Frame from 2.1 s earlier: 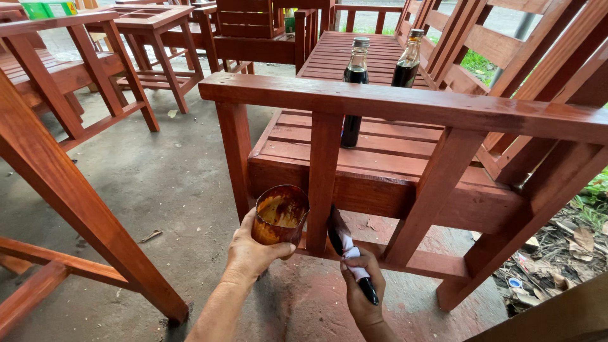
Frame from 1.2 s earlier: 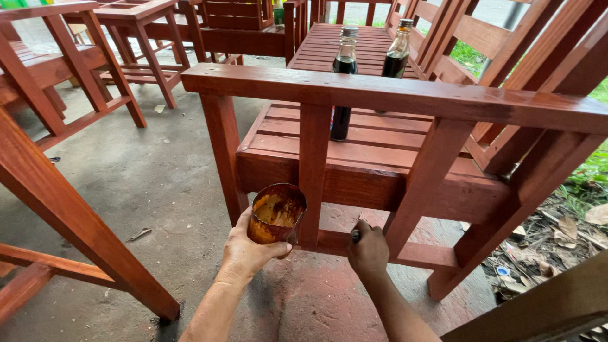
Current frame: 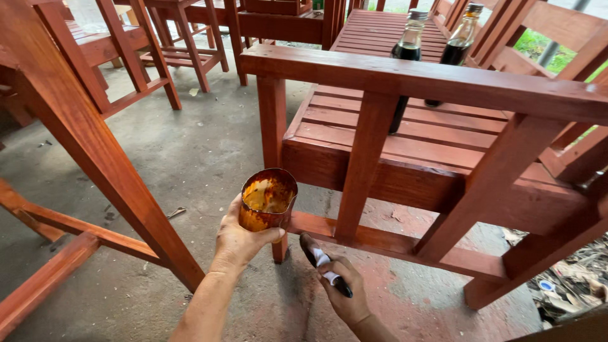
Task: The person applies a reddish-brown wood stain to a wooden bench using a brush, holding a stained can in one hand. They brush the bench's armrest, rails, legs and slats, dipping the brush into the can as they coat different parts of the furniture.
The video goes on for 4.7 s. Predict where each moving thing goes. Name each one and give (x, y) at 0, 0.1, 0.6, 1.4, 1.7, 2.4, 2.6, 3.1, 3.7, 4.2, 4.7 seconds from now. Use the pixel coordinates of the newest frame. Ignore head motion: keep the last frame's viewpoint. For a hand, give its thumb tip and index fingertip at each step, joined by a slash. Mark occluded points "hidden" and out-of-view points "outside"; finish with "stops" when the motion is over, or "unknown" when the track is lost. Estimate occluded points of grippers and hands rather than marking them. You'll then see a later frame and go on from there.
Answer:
stained metal can: (267, 200) (258, 203) (260, 207) (261, 205) (276, 203) (335, 211) (347, 213) (372, 237) (402, 261) (417, 254) (444, 242)
black paintbrush wrapped in white cloth: (323, 262) (313, 258) (305, 250) (306, 252) (335, 260) (416, 282) (442, 288) (463, 285) (459, 282) (460, 286) (547, 255)
left hand: (284, 229)/(252, 191) (274, 231)/(244, 194) (274, 235)/(245, 200) (274, 236)/(244, 196) (290, 233)/(260, 192) (349, 247)/(318, 200) (360, 249)/(329, 201) (378, 278)/(350, 218) (397, 290)/(391, 228) (411, 293)/(400, 227) (445, 276)/(420, 218)
right hand: (319, 276)/(323, 270) (310, 274)/(311, 267) (303, 265)/(303, 256) (308, 267)/(304, 259) (333, 272)/(333, 267) (413, 295)/(415, 288) (439, 298)/(441, 292) (457, 291)/(460, 286) (463, 299)/(455, 293) (457, 300)/(450, 293) (555, 292)/(552, 276)

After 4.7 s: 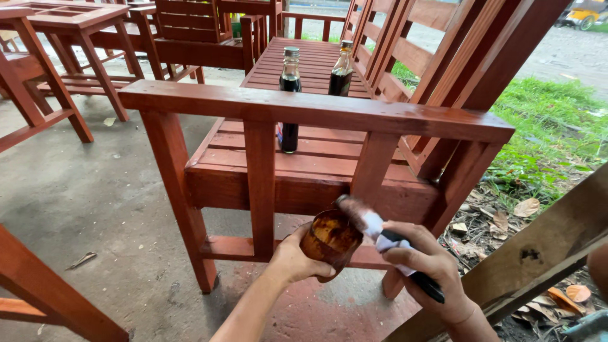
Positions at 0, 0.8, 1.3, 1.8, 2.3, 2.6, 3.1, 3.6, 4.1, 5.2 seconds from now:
stained metal can: (332, 242) (318, 206) (304, 208) (298, 212) (305, 209) (298, 212) (302, 214) (307, 211) (299, 208) (248, 216)
black paintbrush wrapped in white cloth: (385, 239) (408, 184) (372, 240) (355, 284) (403, 202) (363, 261) (366, 263) (408, 208) (403, 210) (304, 252)
left hand: (331, 272)/(314, 224) (321, 241)/(302, 199) (314, 239)/(291, 199) (307, 245)/(287, 205) (312, 245)/(288, 200) (306, 245)/(284, 202) (310, 248)/(284, 203) (314, 243)/(291, 200) (309, 239)/(283, 198) (249, 256)/(229, 203)
right hand: (394, 269)/(386, 256) (411, 215)/(408, 208) (371, 263)/(373, 261) (366, 302)/(357, 298) (401, 218)/(403, 214) (361, 264)/(363, 266) (370, 270)/(364, 269) (417, 222)/(405, 213) (407, 234)/(405, 233) (298, 253)/(302, 251)

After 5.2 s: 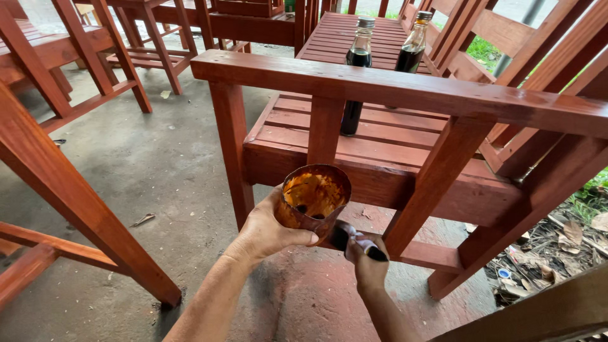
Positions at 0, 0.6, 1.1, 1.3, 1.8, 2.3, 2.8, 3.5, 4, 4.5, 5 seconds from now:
stained metal can: (313, 199) (273, 203) (266, 204) (273, 206) (258, 206) (207, 199) (185, 194) (192, 199) (183, 206) (194, 204) (179, 204)
black paintbrush wrapped in white cloth: (357, 241) (345, 216) (345, 222) (362, 235) (333, 253) (280, 228) (260, 214) (262, 235) (255, 223) (326, 238) (242, 258)
left hand: (315, 241)/(294, 184) (276, 242)/(260, 193) (272, 241)/(256, 195) (279, 243)/(263, 197) (265, 241)/(247, 193) (219, 230)/(196, 188) (196, 224)/(178, 185) (202, 230)/(180, 188) (193, 237)/(174, 194) (203, 233)/(183, 196) (190, 233)/(172, 194)
right hand: (351, 241)/(356, 240) (339, 211)/(341, 206) (339, 216)/(342, 213) (359, 236)/(363, 234) (328, 258)/(331, 253) (274, 223)/(279, 218) (256, 215)/(264, 213) (261, 236)/(265, 226) (259, 230)/(262, 218) (320, 234)/(328, 239) (243, 275)/(239, 266)

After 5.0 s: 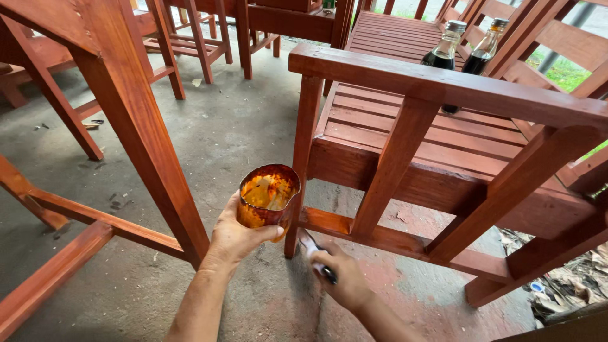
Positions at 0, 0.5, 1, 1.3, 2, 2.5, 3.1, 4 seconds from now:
stained metal can: (268, 198) (285, 207) (341, 210) (363, 218) (373, 231) (375, 235) (375, 237) (419, 240)
black paintbrush wrapped in white cloth: (315, 255) (354, 254) (444, 281) (485, 294) (526, 305) (525, 300) (467, 291) (514, 281)
left hand: (282, 227)/(257, 187) (296, 240)/(273, 195) (350, 247)/(324, 201) (372, 256)/(343, 206) (384, 267)/(349, 217) (383, 270)/(356, 222) (384, 274)/(354, 224) (424, 277)/(398, 219)
right hand: (316, 272)/(313, 263) (352, 265)/(353, 259) (441, 293)/(442, 284) (482, 306)/(484, 298) (517, 301)/(521, 300) (512, 295)/(519, 296) (455, 286)/(462, 288) (511, 277)/(513, 278)

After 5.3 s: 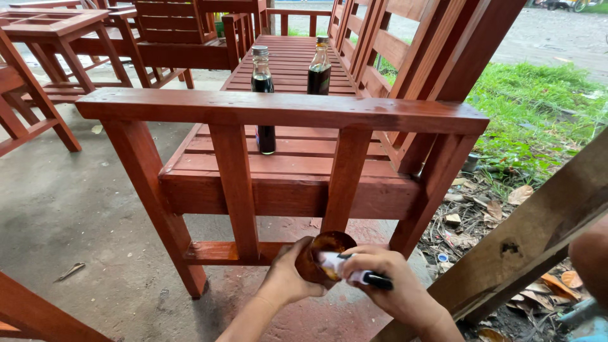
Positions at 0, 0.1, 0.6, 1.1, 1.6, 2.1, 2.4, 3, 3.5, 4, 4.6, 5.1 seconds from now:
stained metal can: (323, 258) (332, 257) (336, 239) (304, 226) (300, 234) (296, 232) (297, 231) (288, 237) (283, 239) (280, 236) (277, 236) (285, 235)
black paintbrush wrapped in white cloth: (348, 267) (359, 262) (417, 215) (408, 188) (388, 250) (377, 261) (366, 255) (355, 256) (377, 254) (385, 260) (375, 252) (360, 229)
left hand: (322, 292)/(309, 236) (332, 288)/(319, 242) (337, 273)/(320, 227) (307, 259)/(288, 216) (304, 267)/(280, 223) (302, 266)/(278, 223) (301, 265)/(277, 223) (291, 270)/(267, 226) (285, 273)/(262, 228) (282, 269)/(259, 224) (280, 270)/(254, 224) (289, 267)/(271, 225)
right hand: (352, 285)/(345, 272) (368, 280)/(361, 268) (408, 224)/(418, 221) (403, 199)/(417, 197) (385, 256)/(394, 253) (376, 264)/(381, 260) (360, 253)/(364, 252) (348, 253)/(349, 248) (373, 254)/(370, 251) (382, 256)/(381, 254) (368, 249)/(371, 245) (366, 216)/(366, 213)

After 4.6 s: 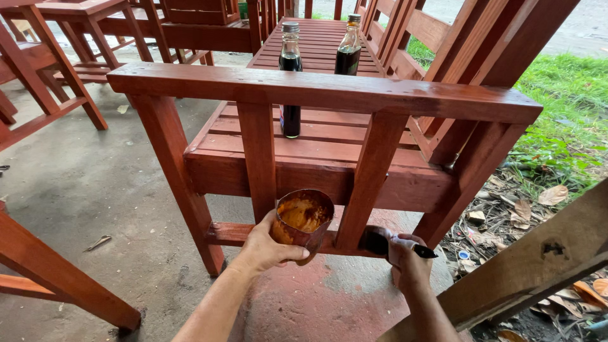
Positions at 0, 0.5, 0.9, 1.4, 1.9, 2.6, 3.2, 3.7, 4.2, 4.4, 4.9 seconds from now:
stained metal can: (302, 221) (309, 221) (317, 223) (315, 225) (316, 225) (317, 227) (320, 227) (332, 229) (332, 227) (335, 229) (344, 229)
black paintbrush wrapped in white cloth: (399, 244) (384, 220) (373, 221) (387, 228) (379, 219) (390, 241) (382, 252) (451, 250) (423, 219) (451, 214) (418, 219)
left hand: (305, 256)/(279, 208) (313, 254)/(295, 211) (321, 253)/(305, 213) (320, 255)/(292, 215) (318, 255)/(298, 218) (320, 257)/(306, 215) (325, 260)/(305, 215) (331, 261)/(317, 217) (332, 262)/(316, 216) (334, 262)/(320, 216) (344, 263)/(333, 215)
right hand: (392, 241)/(396, 237) (391, 208)/(390, 204) (362, 212)/(360, 206) (381, 223)/(383, 224) (371, 214)/(369, 212) (387, 237)/(395, 237) (380, 256)/(385, 251) (439, 254)/(452, 252) (424, 219)/(432, 217) (440, 216)/(452, 216) (411, 223)/(420, 221)

